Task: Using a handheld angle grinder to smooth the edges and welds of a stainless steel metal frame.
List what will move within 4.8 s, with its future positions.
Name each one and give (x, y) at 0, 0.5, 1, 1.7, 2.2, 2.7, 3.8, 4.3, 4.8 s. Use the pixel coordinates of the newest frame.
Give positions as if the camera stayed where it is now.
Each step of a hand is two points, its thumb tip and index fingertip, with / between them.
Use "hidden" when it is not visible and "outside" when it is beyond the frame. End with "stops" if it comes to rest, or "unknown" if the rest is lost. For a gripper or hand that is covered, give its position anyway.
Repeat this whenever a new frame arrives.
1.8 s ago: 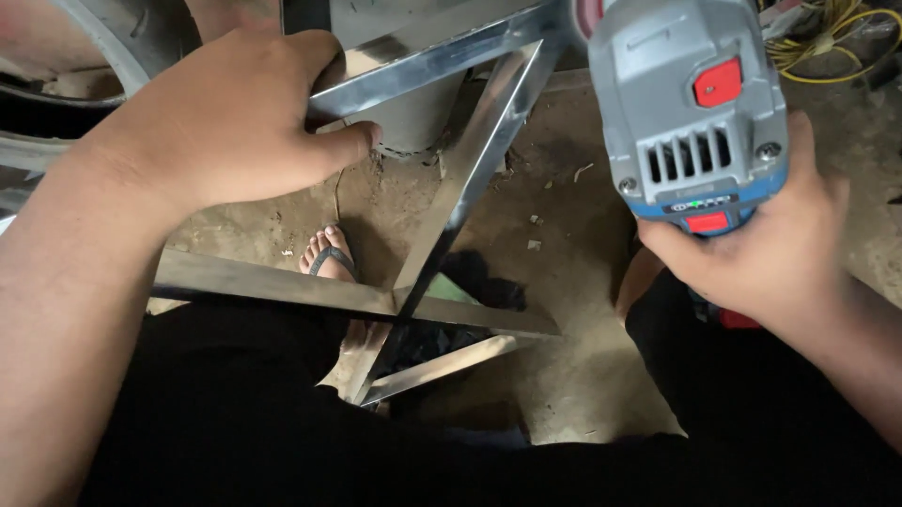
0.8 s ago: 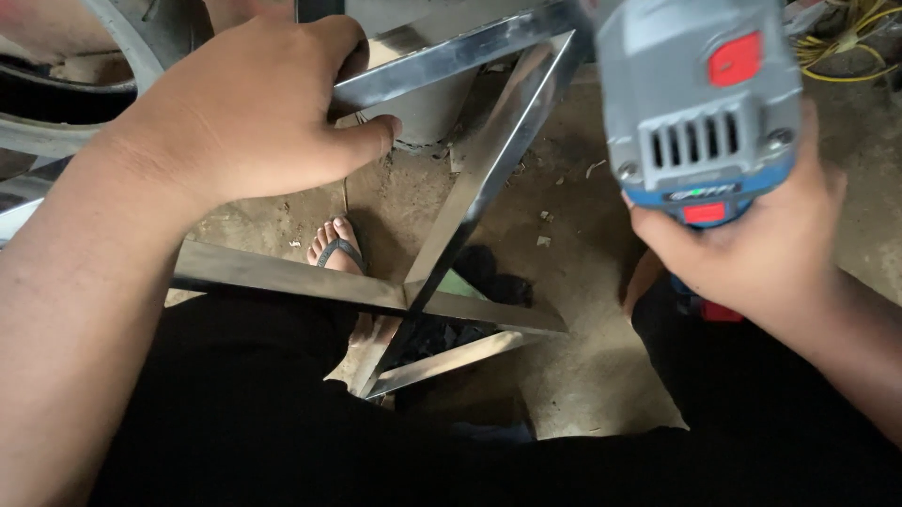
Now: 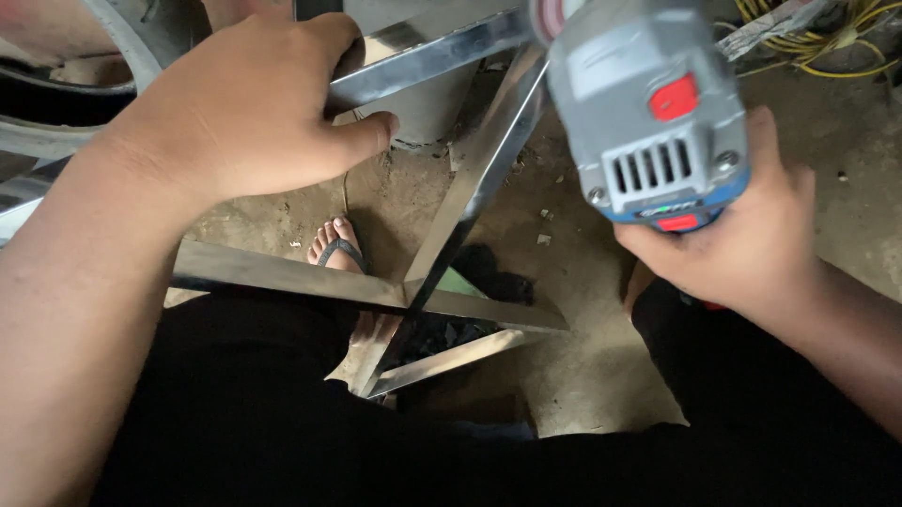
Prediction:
left hand: (383, 128)/(345, 88) (384, 128)/(341, 95) (400, 109)/(333, 101) (395, 88)/(362, 57) (389, 116)/(333, 100) (401, 122)/(340, 102) (405, 122)/(339, 100) (408, 122)/(345, 91) (409, 124)/(342, 92)
right hand: (623, 216)/(715, 148) (621, 206)/(707, 122) (760, 90)/(780, 141) (689, 155)/(708, 187) (602, 181)/(605, 222) (568, 183)/(588, 212) (539, 187)/(563, 205) (547, 181)/(566, 208) (549, 182)/(569, 225)

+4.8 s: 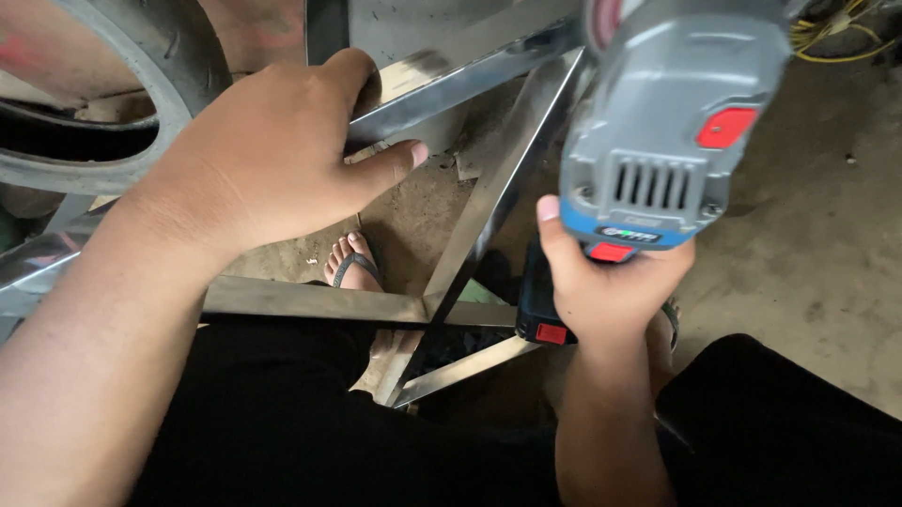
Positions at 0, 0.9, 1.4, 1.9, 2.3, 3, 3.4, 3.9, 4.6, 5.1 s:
right hand: (551, 197)/(573, 235) (505, 224)/(534, 253) (531, 221)/(557, 255) (539, 212)/(565, 249) (482, 245)/(533, 245) (483, 242)/(530, 242) (513, 218)/(555, 274) (514, 222)/(549, 273) (512, 232)/(542, 251) (512, 237)/(538, 250)

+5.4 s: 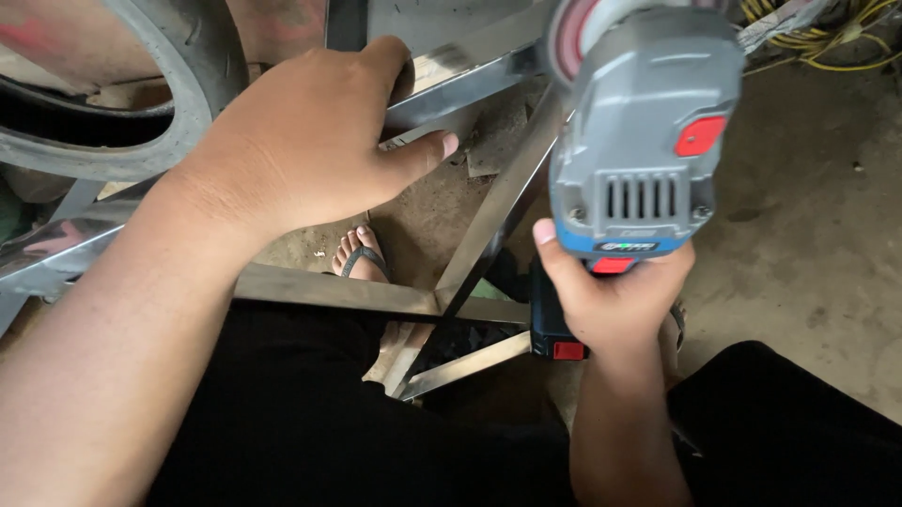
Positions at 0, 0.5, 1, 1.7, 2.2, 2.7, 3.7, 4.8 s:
right hand: (547, 223)/(577, 246) (547, 220)/(577, 242) (521, 231)/(560, 257) (516, 234)/(570, 255) (587, 191)/(611, 237) (523, 230)/(569, 244) (519, 238)/(571, 250) (548, 221)/(594, 229)

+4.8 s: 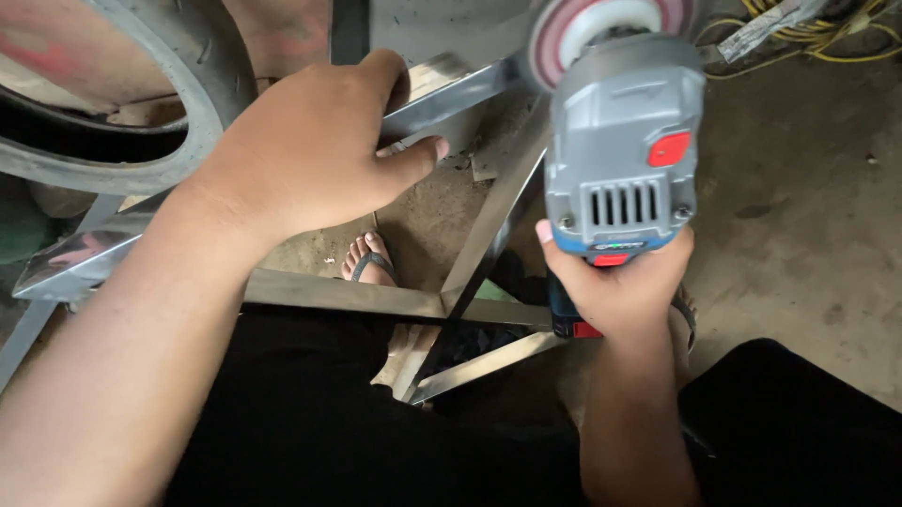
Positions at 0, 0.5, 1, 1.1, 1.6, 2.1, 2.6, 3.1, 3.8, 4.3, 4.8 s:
left hand: (436, 147)/(385, 127) (434, 148)/(384, 123) (435, 147)/(387, 123) (434, 149)/(391, 121) (437, 146)/(384, 128) (439, 146)/(387, 126) (439, 145)/(384, 127) (439, 147)/(389, 123) (435, 150)/(386, 120) (432, 146)/(390, 106) (433, 146)/(390, 111)
right hand: (545, 223)/(591, 229) (530, 229)/(572, 238) (517, 240)/(578, 222) (515, 242)/(581, 212) (578, 199)/(607, 239) (529, 225)/(575, 235) (552, 216)/(590, 232) (538, 217)/(574, 227) (516, 232)/(585, 182) (587, 184)/(613, 181) (614, 177)/(639, 222)

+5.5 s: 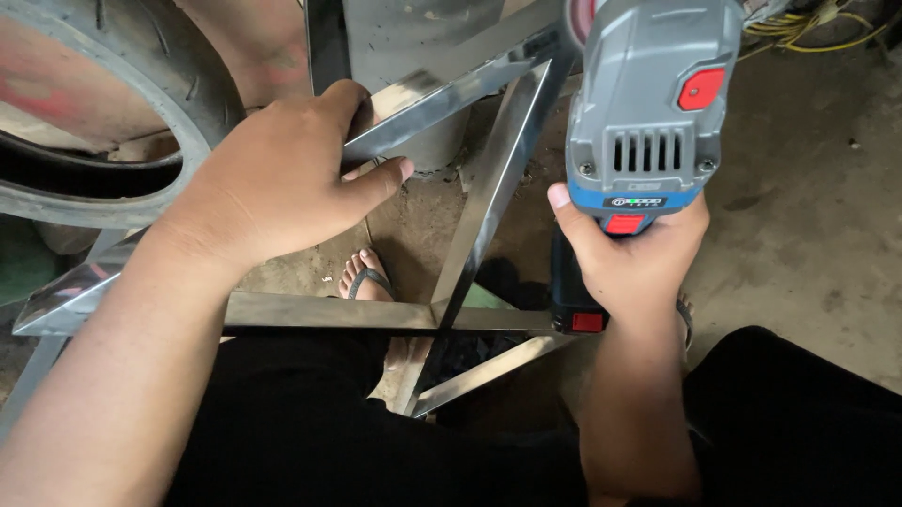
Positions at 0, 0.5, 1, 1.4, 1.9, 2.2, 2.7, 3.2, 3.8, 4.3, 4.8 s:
right hand: (563, 185)/(584, 195) (549, 195)/(581, 201) (529, 204)/(565, 203) (580, 176)/(606, 180) (566, 193)/(605, 192) (533, 213)/(577, 204) (550, 197)/(589, 209) (515, 219)/(567, 208) (581, 181)/(606, 193) (525, 209)/(563, 205) (521, 217)/(555, 224)

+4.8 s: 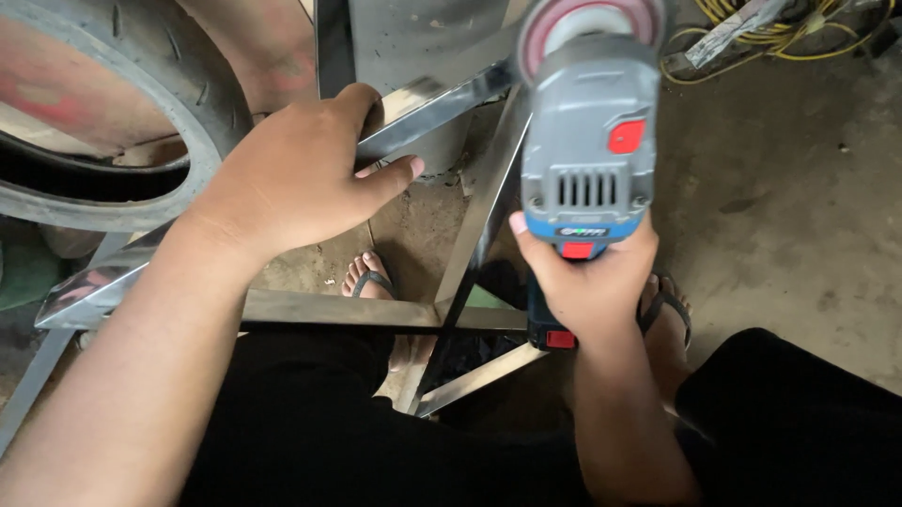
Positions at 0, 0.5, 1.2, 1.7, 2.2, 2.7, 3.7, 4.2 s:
right hand: (522, 217)/(554, 223) (479, 248)/(535, 194) (523, 220)/(557, 227) (481, 249)/(534, 212) (520, 221)/(551, 226) (482, 246)/(535, 187) (492, 240)/(530, 218) (491, 237)/(556, 176)

